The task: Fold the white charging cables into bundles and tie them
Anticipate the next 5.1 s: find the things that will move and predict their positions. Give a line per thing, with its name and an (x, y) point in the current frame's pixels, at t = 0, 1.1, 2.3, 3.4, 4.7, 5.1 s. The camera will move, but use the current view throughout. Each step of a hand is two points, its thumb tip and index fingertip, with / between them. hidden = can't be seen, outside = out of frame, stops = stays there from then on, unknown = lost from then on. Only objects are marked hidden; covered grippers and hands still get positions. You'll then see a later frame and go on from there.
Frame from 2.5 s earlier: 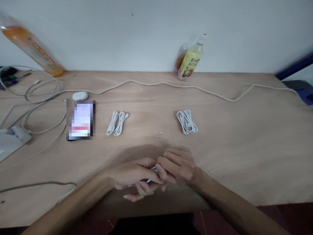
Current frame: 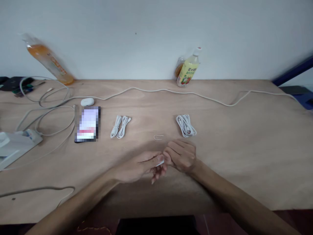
white charging cable: (160, 163) (153, 136) (148, 133) (156, 142) stops
white twist tie: (158, 137) (158, 137) (155, 144) (157, 144) (153, 140) (153, 141)
left hand: (170, 154)/(167, 170) (156, 138)/(154, 147) (150, 133)/(150, 143) (157, 141)/(156, 156) (157, 139)/(154, 157) (157, 138)/(152, 160)
right hand: (163, 150)/(168, 159) (168, 133)/(164, 127) (161, 142)/(161, 147) (164, 142)/(161, 145) (157, 145)/(163, 130) (155, 148)/(152, 137)

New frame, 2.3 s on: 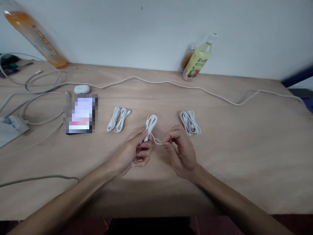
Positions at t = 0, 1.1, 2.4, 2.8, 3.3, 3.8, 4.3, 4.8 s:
white charging cable: (149, 129) (158, 139) (157, 140) (159, 142) (158, 146) (155, 142) (155, 144) (153, 143)
white twist tie: (156, 141) (159, 141) (155, 137) (155, 138) (155, 149) (157, 148) (158, 146) (157, 145)
left hand: (151, 129)/(150, 140) (159, 138)/(157, 154) (160, 137)/(155, 156) (160, 135)/(152, 159) (165, 141)/(148, 164) (161, 146)/(142, 160) (158, 138)/(160, 154) (163, 139)/(161, 145)
right hand: (163, 139)/(163, 144) (167, 140)/(164, 143) (159, 142)/(166, 126) (157, 146)/(153, 133) (155, 149)/(161, 149) (157, 147)/(159, 148) (160, 147)/(156, 149) (158, 144)/(154, 146)

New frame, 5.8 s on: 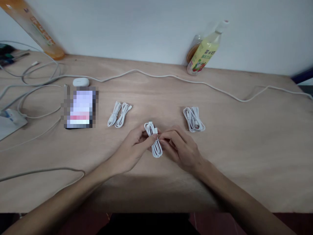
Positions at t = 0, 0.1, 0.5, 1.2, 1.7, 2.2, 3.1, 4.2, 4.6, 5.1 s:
white charging cable: (154, 139) (153, 139) (154, 139) (154, 139) (160, 133) (161, 133) (161, 131) (154, 141) stops
white twist tie: (157, 139) (157, 138) (158, 140) (157, 140) (161, 134) (163, 134) (163, 133) hidden hidden (158, 140)
left hand: (166, 135)/(159, 139) (167, 135)/(159, 138) (170, 143)/(160, 141) (166, 146)/(168, 141) (164, 136)/(173, 139) (166, 132)/(157, 128) (167, 135)/(157, 127) (166, 134)/(159, 140) (165, 132)/(155, 142) (163, 134)/(159, 128)
right hand: (161, 140)/(157, 143) (162, 139)/(158, 143) (162, 139)/(159, 143) (161, 139)/(159, 144) (165, 136)/(164, 138) (166, 134)/(166, 139) (167, 134)/(164, 136) (161, 140)/(157, 143) stops

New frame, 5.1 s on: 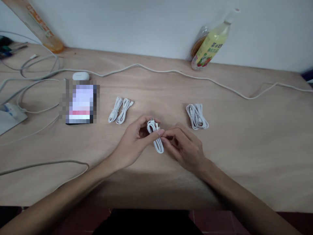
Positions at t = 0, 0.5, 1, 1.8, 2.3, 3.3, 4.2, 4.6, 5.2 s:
left hand: (166, 130)/(161, 125) (161, 123)/(162, 118) (161, 122)/(159, 117) (162, 123)/(154, 125) (160, 122)/(156, 124) (164, 128)/(158, 137) (165, 134)/(164, 139) (163, 134)/(161, 139) (165, 126)/(160, 139)

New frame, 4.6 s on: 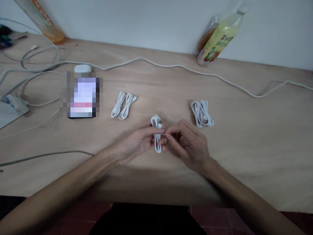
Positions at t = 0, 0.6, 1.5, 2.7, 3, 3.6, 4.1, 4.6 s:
white charging cable: (157, 134) (155, 135) (157, 130) (168, 130) (179, 121) (171, 125) (171, 130) (172, 134)
white twist tie: (162, 134) (160, 137) hidden hidden (178, 126) (172, 130) (168, 130) hidden
left hand: (167, 130)/(165, 136) (170, 122)/(164, 135) (168, 123)/(164, 140) (168, 139)/(176, 136) (171, 133)/(178, 131) (178, 138)/(178, 127) (170, 131)/(175, 127) (166, 134)/(179, 134)
right hand: (166, 133)/(165, 139) (164, 138)/(162, 141) (159, 140)/(160, 145) (172, 125)/(173, 139) (181, 126)/(178, 136) (174, 129)/(175, 139) (169, 127)/(173, 138) (170, 125)/(174, 138)

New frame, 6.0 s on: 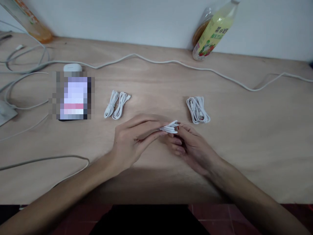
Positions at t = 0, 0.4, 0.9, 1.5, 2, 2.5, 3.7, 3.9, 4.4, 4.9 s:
white charging cable: (165, 129) (162, 121) (159, 121) (163, 123) (163, 124) (164, 127) (168, 125) (167, 122) (167, 122) (165, 121)
left hand: (165, 132)/(172, 128) (166, 126)/(165, 126) (166, 123)/(164, 124) (167, 128)/(168, 124) (167, 127)/(170, 122) (168, 128)/(175, 115) (171, 134)/(176, 126) (166, 132)/(167, 120) (165, 126)/(169, 120) (163, 125)/(164, 123)
right hand: (166, 126)/(172, 136) (168, 119)/(170, 137) (167, 126)/(166, 127) (166, 122)/(167, 130) (167, 122)/(168, 128) (165, 122)/(166, 118) (174, 112)/(169, 120) (178, 108)/(174, 115) (178, 110)/(175, 118) (177, 112)/(173, 122)

